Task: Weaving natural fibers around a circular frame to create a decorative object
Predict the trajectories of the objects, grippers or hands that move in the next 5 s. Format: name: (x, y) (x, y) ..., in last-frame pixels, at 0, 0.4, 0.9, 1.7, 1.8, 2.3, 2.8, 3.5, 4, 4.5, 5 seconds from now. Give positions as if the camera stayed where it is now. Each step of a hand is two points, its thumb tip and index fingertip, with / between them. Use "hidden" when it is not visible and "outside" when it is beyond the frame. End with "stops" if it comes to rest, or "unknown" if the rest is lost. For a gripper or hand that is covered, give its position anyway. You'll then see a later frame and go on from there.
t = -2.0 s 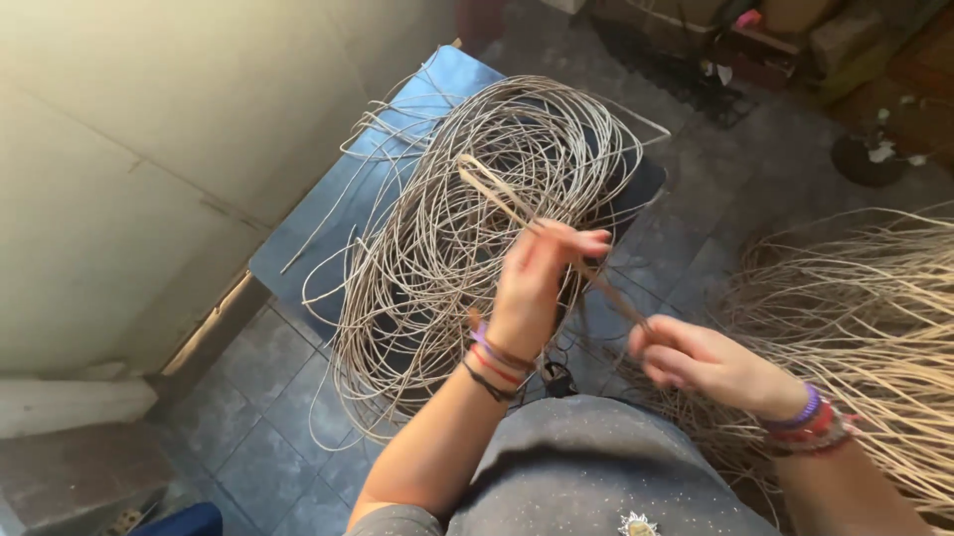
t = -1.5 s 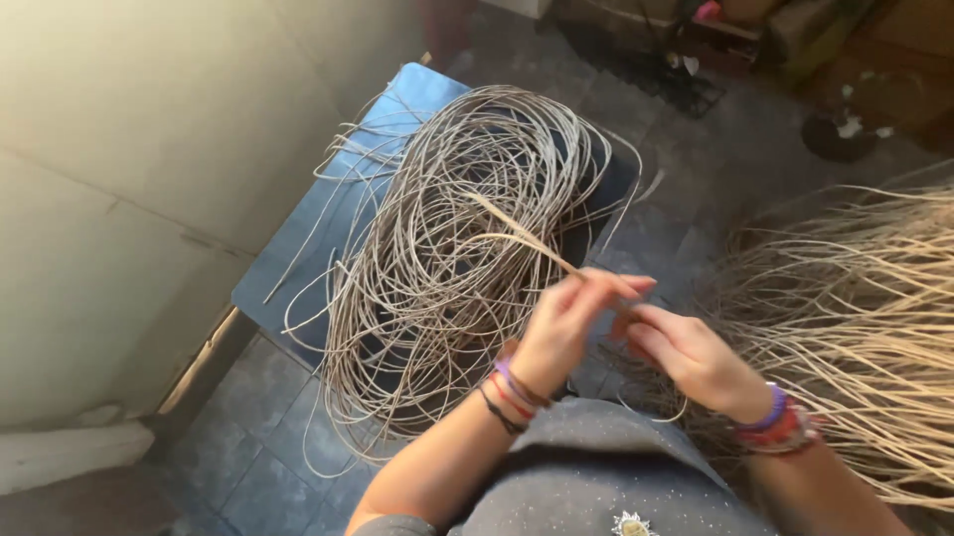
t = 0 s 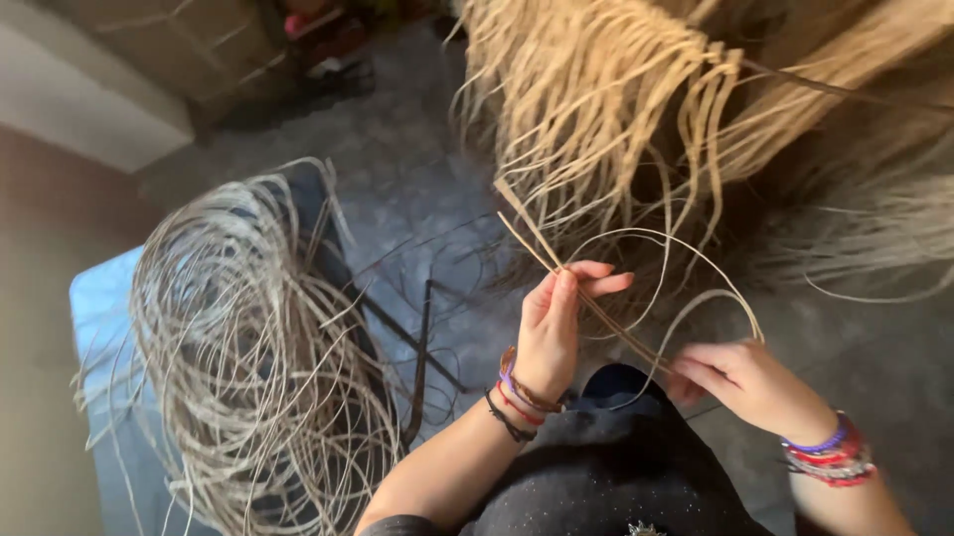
long tan fiber strand: (626, 337) (757, 332) (881, 347) (919, 325) (894, 334) (830, 306) (787, 296) (820, 252) (803, 211) (838, 128) (822, 131)
left hand: (568, 272)/(604, 271) (753, 288)/(790, 298) (892, 290)/(909, 300) (802, 331)/(810, 248) (916, 379)/(951, 277) (814, 356)/(828, 234) (735, 342)/(744, 246) (822, 275)/(817, 242) (748, 192)/(746, 196) (768, 189)/(773, 185) (792, 153)/(774, 155)
right hand: (676, 369)/(677, 392) (763, 355)/(742, 364) (885, 374)/(858, 397) outside (916, 344)/(912, 350) (872, 321)/(856, 328) (837, 305)/(821, 303) (831, 265)/(816, 271) (877, 229)/(845, 235) (949, 126)/(913, 123) (856, 129)/(892, 62)

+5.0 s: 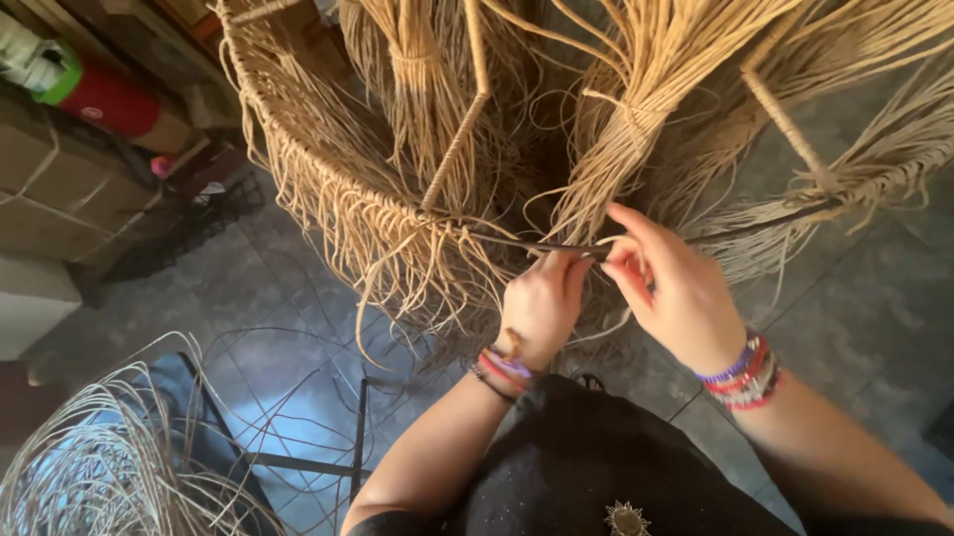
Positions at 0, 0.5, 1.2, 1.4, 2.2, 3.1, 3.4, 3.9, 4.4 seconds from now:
long tan fiber strand: (596, 253) (629, 281) (612, 271) (608, 283) (603, 284) (590, 275) (587, 275) (585, 275) (579, 278)
left hand: (589, 264)/(577, 265) (621, 269)/(612, 266) (620, 308)/(609, 306) (569, 342)/(581, 352) (626, 359)/(604, 376) (615, 323)/(606, 329) (595, 344)/(575, 344) (603, 303)/(597, 314) (527, 368)/(513, 359)
right hand: (612, 259)/(612, 207) (624, 302)/(634, 308) (619, 305)/(617, 308) (619, 303)/(621, 293) (624, 294)/(612, 285) (613, 284)/(613, 284) (603, 287)/(606, 286) (599, 288)/(603, 287) (589, 297)/(594, 297)

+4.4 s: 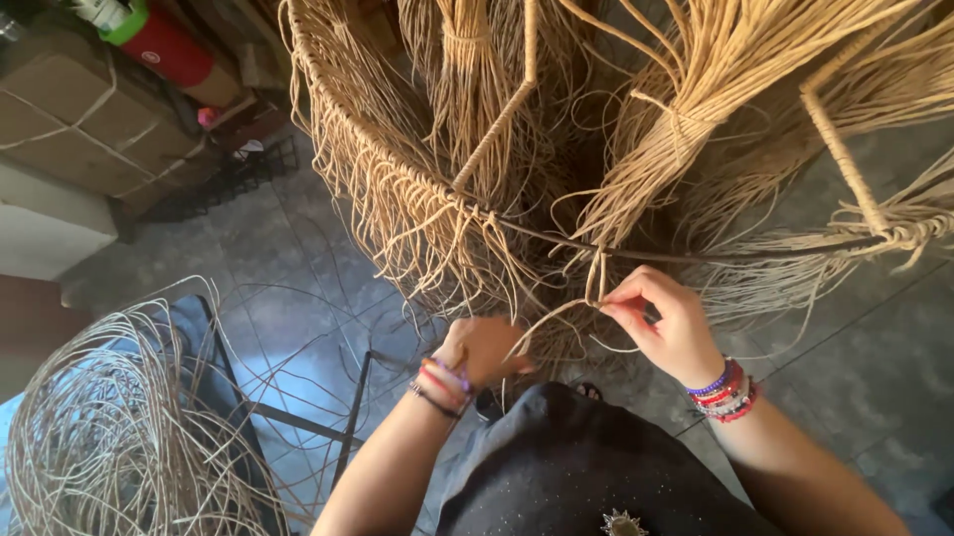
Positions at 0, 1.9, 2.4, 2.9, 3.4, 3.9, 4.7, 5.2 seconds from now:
long tan fiber strand: (595, 283) (581, 261) (571, 268) (472, 218) (482, 225) hidden hidden hidden
circular metal frame with fiber fringe: (644, 116) (644, 116) (640, 125) (645, 127) (634, 124) (368, 246) stops
left hand: (528, 364)/(516, 353) (546, 319)/(591, 341) (524, 298)/(532, 352) (455, 251)/(459, 263) (433, 321)/(482, 302) (354, 456)/(368, 430) outside outside/(170, 529)
right hand: (601, 303)/(607, 304) (567, 342)/(552, 319) (601, 270)/(615, 264) (604, 253)/(626, 261) (572, 287)/(569, 250) (401, 459)/(367, 456) (214, 491)/(191, 496) outside

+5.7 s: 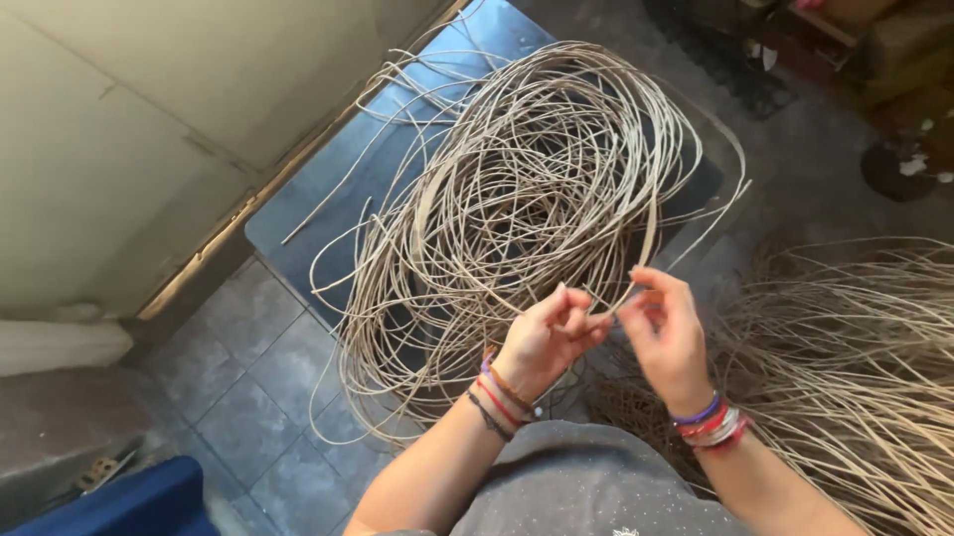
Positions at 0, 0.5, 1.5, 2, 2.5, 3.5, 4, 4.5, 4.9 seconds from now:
long tan fiber strand: (614, 308) (605, 303) (598, 299) (610, 282) (635, 305) (667, 272) (665, 262) (654, 259) (656, 262)
left hand: (563, 288)/(593, 298) (598, 287)/(622, 272) (592, 288)/(604, 298) (581, 174)/(597, 179) (582, 150)/(603, 160) (613, 198)/(635, 208) (612, 202)/(640, 210) (601, 214)/(626, 207) (586, 203)/(613, 194)
right hand: (625, 303)/(632, 274) (636, 352)/(625, 372) (647, 223)/(617, 207) (631, 329)/(632, 350) (669, 354)/(672, 375) (689, 328)/(677, 348) (687, 302)/(669, 295) (685, 296)/(672, 284) (690, 305)/(679, 299)

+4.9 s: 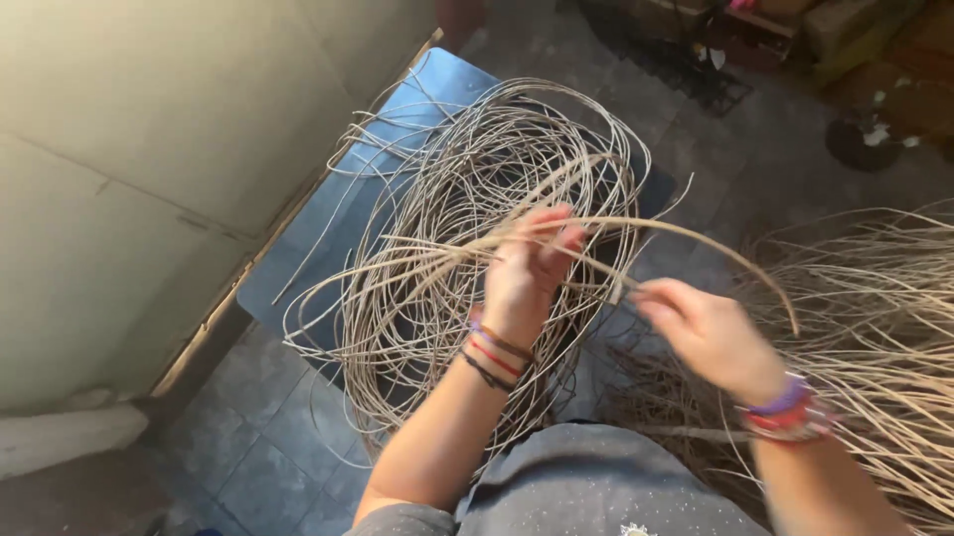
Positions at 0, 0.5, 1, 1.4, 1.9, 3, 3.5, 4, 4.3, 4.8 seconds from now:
long tan fiber strand: (608, 271) (584, 282) (634, 316) (659, 394) (742, 452) outside outside outside outside outside
left hand: (534, 227)/(557, 215) (556, 264)/(578, 254) (517, 315)/(547, 324) (608, 319)/(631, 309) (728, 403)/(761, 407) outside outside outside outside outside
right hand: (647, 306)/(639, 302) (595, 302)/(583, 311) (677, 352)/(652, 358) (682, 428)/(677, 444) (757, 476)/(742, 484) outside outside outside outside outside

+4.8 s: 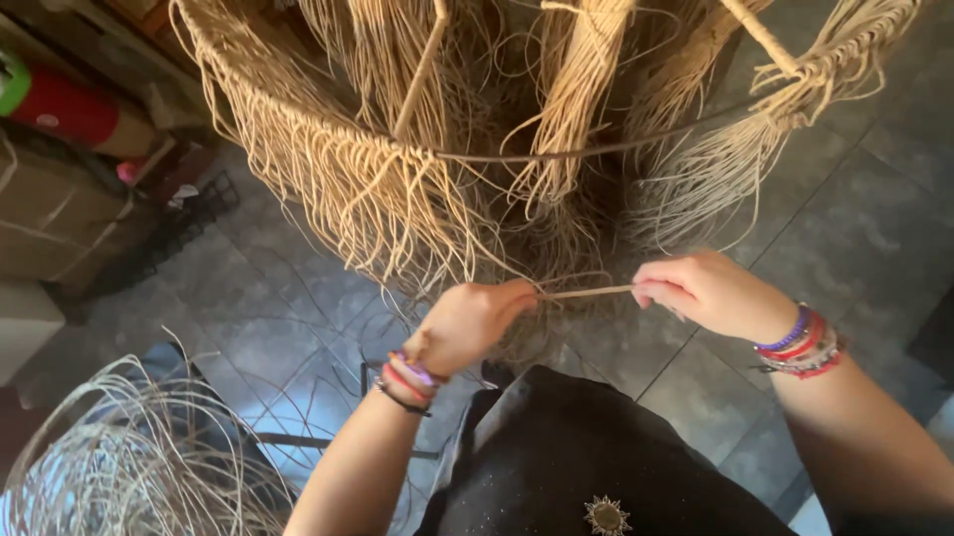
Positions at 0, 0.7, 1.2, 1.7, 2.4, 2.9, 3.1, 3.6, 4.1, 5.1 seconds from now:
long tan fiber strand: (589, 292) (545, 254) (527, 131) (592, 187) (594, 169) (585, 201) (589, 200) (593, 196) (579, 203) (572, 204)
left hand: (538, 304)/(537, 298) (473, 259)/(481, 265) (558, 228)/(539, 175) (590, 247)/(579, 256) (596, 182)/(591, 169) (565, 235)/(575, 245) (602, 249)/(602, 239) (614, 238)/(608, 257) (595, 249)/(586, 250) (601, 244)/(591, 246)
right hand: (642, 290)/(636, 300) (629, 255)/(597, 236) (571, 137)/(563, 130) (604, 226)/(590, 204) (617, 195)/(609, 195) (601, 217)/(594, 214) (599, 219)/(589, 212) (618, 194)/(620, 188) (611, 199)/(609, 190) (595, 204)/(593, 193)

